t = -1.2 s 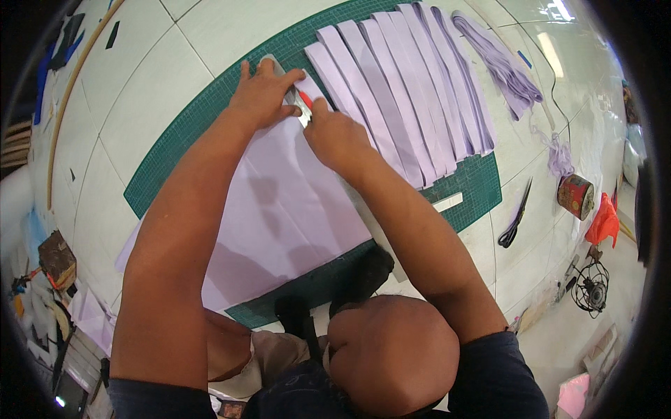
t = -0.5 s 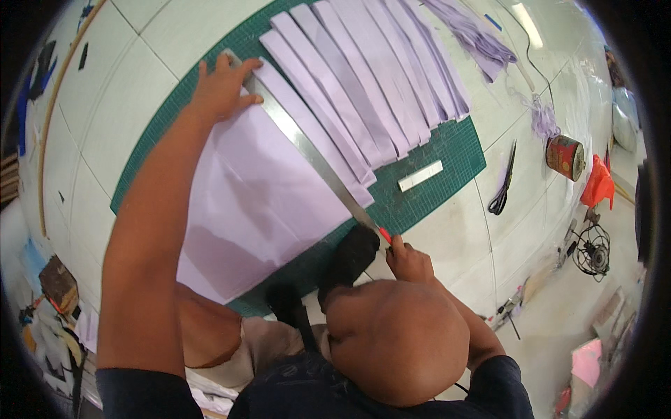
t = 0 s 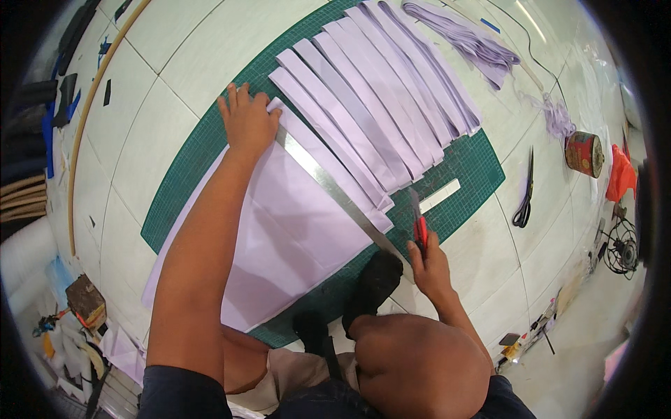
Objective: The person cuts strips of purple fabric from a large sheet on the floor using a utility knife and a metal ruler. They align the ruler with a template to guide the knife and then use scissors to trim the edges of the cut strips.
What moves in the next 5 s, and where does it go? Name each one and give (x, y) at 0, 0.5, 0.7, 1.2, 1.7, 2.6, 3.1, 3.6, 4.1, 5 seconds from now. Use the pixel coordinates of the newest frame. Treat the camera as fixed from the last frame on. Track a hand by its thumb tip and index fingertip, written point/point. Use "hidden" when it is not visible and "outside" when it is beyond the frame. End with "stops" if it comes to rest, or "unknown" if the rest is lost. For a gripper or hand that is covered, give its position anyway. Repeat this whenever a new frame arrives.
red utility knife: (420, 225) (367, 221) (332, 183) (318, 165) (328, 175) (413, 227) (356, 212) (337, 185) (373, 225) (439, 291)
metal ruler: (326, 181) (322, 179) (314, 173) (310, 167) (315, 172) (325, 182) stops
purple fabric strip: (333, 162) (331, 161) (330, 135) (330, 135) (330, 135) (330, 135) (330, 135) hidden hidden hidden
purple fabric strip: hidden hidden hidden hidden hidden (330, 164) (333, 157) (332, 145) (333, 135) hidden
left hand: (275, 111)/(262, 99) (282, 104)/(270, 98) (278, 111)/(268, 93) (283, 149)/(284, 122) (288, 151)/(287, 123) (275, 107)/(257, 91) (286, 98)/(276, 92) (285, 99)/(276, 94) (280, 95)/(273, 91) (258, 164)/(250, 144)
right hand: (411, 245)/(420, 236) (366, 238)/(378, 230) (335, 205)/(348, 198) (322, 183)/(333, 175) (336, 197)/(346, 189) (404, 247)/(413, 239) (355, 231)/(368, 221) (339, 202)/(353, 198) (376, 243)/(388, 235) (426, 306)/(431, 306)

